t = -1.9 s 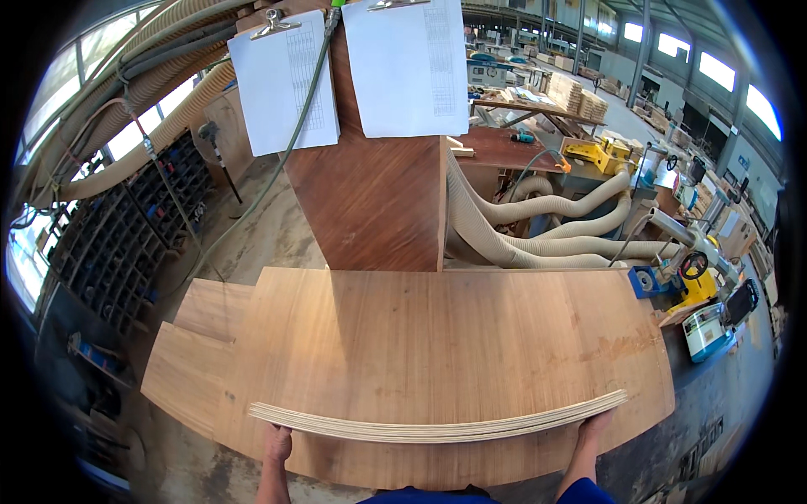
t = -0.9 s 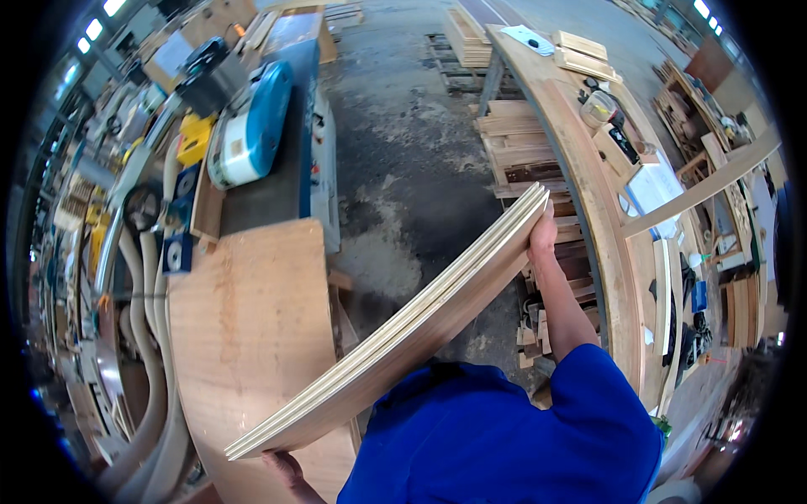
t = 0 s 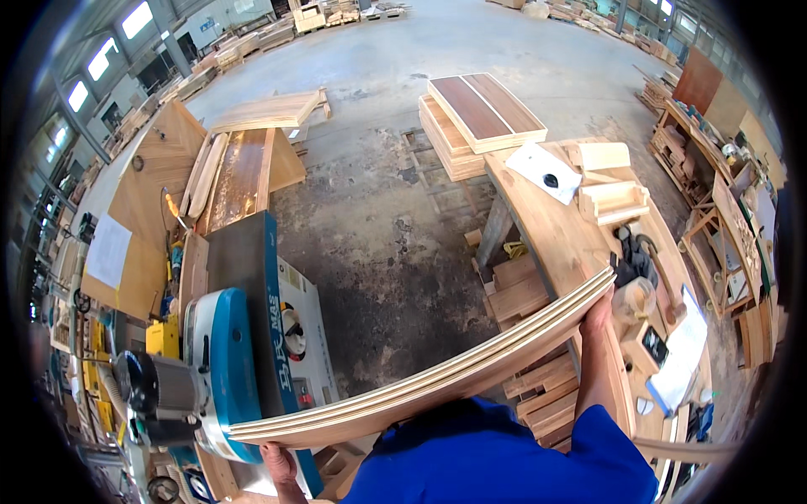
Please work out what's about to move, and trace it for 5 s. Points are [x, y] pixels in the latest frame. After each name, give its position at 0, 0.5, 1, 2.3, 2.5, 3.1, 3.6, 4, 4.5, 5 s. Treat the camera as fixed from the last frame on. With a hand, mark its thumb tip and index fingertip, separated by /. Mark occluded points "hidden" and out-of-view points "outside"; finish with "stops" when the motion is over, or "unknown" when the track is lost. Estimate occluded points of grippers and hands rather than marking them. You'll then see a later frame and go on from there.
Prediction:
stack of white-edged wooden panels: [435, 382] [400, 204] [395, 117] [426, 72] [434, 69] [460, 90] [468, 103] [469, 107] [467, 109] [463, 91]
left hand: [267, 447]/[268, 426] [261, 279]/[267, 278] [278, 164]/[283, 170] [407, 74]/[400, 82] [422, 72]/[415, 78] [446, 85]/[439, 91] [446, 84]/[440, 88] [445, 84]/[438, 86] [445, 85]/[437, 87] [457, 109]/[457, 103]
right hand: [613, 285]/[597, 278] [572, 187]/[564, 189] [535, 131]/[530, 142] [490, 136]/[483, 160] [494, 137]/[488, 162] [509, 150]/[504, 171] [511, 149]/[503, 166] [511, 151]/[503, 164] [503, 156]/[495, 168] [505, 168]/[511, 185]

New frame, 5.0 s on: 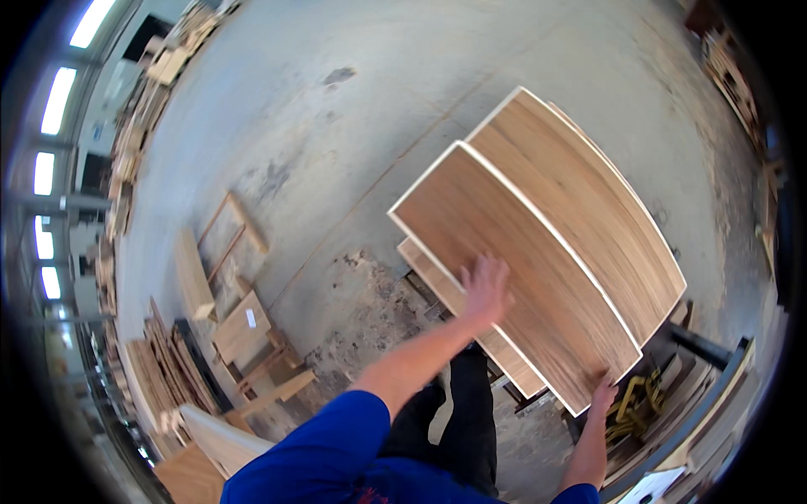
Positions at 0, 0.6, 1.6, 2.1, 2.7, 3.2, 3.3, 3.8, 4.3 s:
stack of white-edged wooden panels: [520, 267] [510, 292] hidden hidden hidden hidden hidden hidden hidden
brown wood veneer panel: [230, 444] [230, 444] [230, 457] outside outside outside outside outside outside
left hand: [509, 296]/[501, 263] [357, 453]/[364, 452] [301, 482]/[312, 484] outside outside outside outside outside outside
right hand: [608, 372]/[613, 385] [469, 361]/[481, 365] [283, 451]/[279, 436] [278, 482]/[284, 468] [270, 491]/[271, 485] outside outside outside outside

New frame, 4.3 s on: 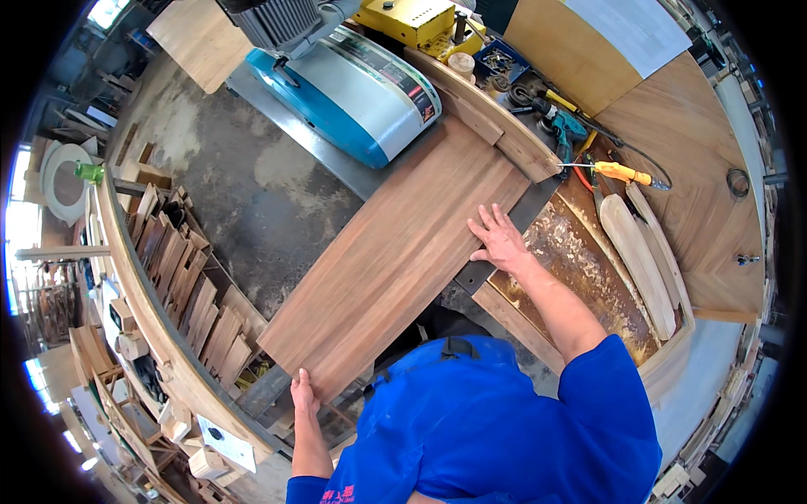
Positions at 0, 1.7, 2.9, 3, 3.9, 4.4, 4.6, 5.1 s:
brown wood veneer panel: [393, 255] [297, 224] [265, 189] [263, 189] [231, 157] [230, 139] [224, 131] [230, 124]
left hand: [302, 369]/[305, 367] [263, 334]/[261, 338] [235, 294]/[236, 300] [232, 293]/[234, 299] [203, 236]/[188, 245] [199, 176]/[182, 171] [194, 172]/[177, 168] [188, 177]/[174, 175]
right hand: [475, 260]/[469, 221] [441, 261]/[438, 222] [450, 267]/[448, 229] unknown

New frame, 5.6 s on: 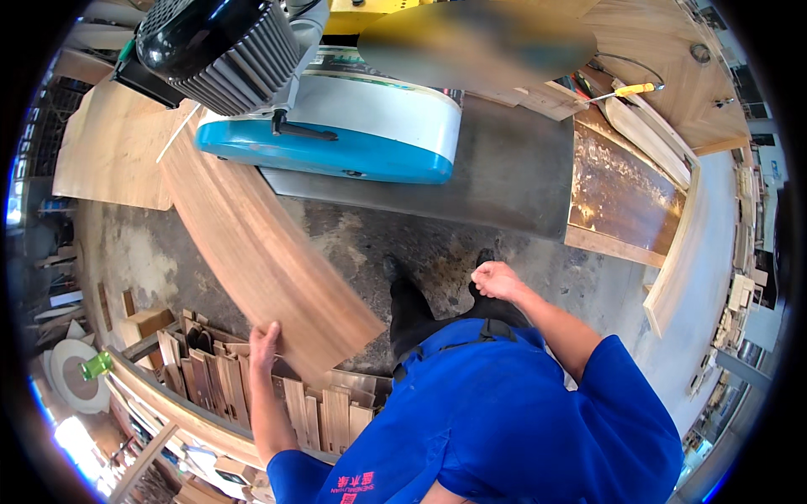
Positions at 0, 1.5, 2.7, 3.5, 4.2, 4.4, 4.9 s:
brown wood veneer panel: [258, 252] [546, 184] [528, 171] [491, 157] [478, 144] [474, 138] [458, 141]
left hand: [275, 323]/[275, 321] [493, 207]/[497, 226] [417, 188]/[418, 202] [494, 215]/[497, 226] [454, 199]/[462, 206] [442, 197]/[450, 204] [442, 210]/[449, 215]
right hand: [473, 275]/[474, 280] [635, 229]/[641, 235] [582, 241]/[586, 209] [550, 232]/[555, 198] [544, 229]/[544, 202] [543, 225]/[541, 203] [520, 214]/[515, 197]

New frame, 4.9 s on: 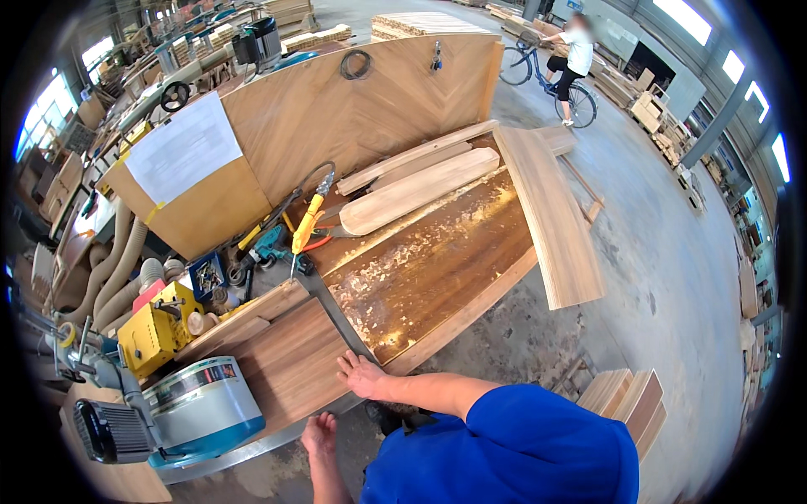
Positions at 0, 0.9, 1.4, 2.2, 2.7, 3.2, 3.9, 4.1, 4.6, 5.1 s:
brown wood veneer panel: [271, 372] [271, 383] [272, 393] [155, 465] [144, 468] [143, 468] [146, 467] [150, 465] [141, 476] [136, 477]
left hand: [309, 417]/[316, 417] [324, 414]/[328, 409] [299, 422]/[303, 416] [267, 436]/[273, 430] [248, 439]/[252, 438] [231, 446]/[237, 443] [218, 458]/[226, 457] [212, 458]/[218, 471] [209, 463]/[215, 469] [195, 466]/[199, 464]
right hand: [353, 381]/[342, 371] [376, 389]/[355, 366] [381, 387]/[356, 365] [382, 387]/[359, 366] [380, 386]/[361, 365] [381, 388]/[364, 363] [381, 387]/[366, 362] [385, 387]/[370, 363] stops

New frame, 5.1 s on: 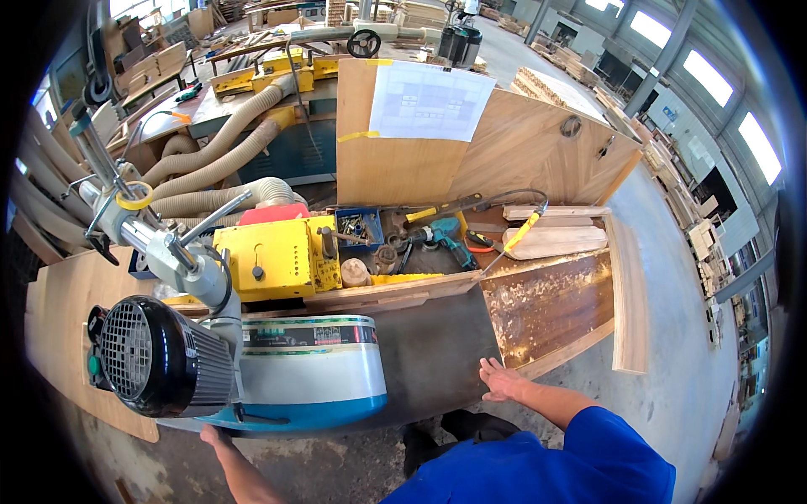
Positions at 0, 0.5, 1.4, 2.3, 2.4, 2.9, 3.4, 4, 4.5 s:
brown wood veneer panel: [115, 396] [106, 393] [233, 449] [424, 440] [429, 440] [424, 428] [411, 434] [377, 448] [353, 458]
left hand: [205, 414]/[209, 413] [180, 415]/[193, 420] [314, 481]/[312, 482] [440, 468]/[448, 459] [455, 458]/[464, 447] [460, 428]/[466, 416] [444, 432]/[454, 420] [424, 430]/[388, 426] [388, 433]/[363, 428]
right hand: [485, 397]/[483, 370] [490, 400]/[489, 371] [479, 400]/[474, 366] [495, 377]/[476, 365] [486, 363]/[464, 355] [462, 335]/[434, 329] [439, 337]/[411, 331] [414, 349]/[394, 334] [461, 407]/[444, 373]

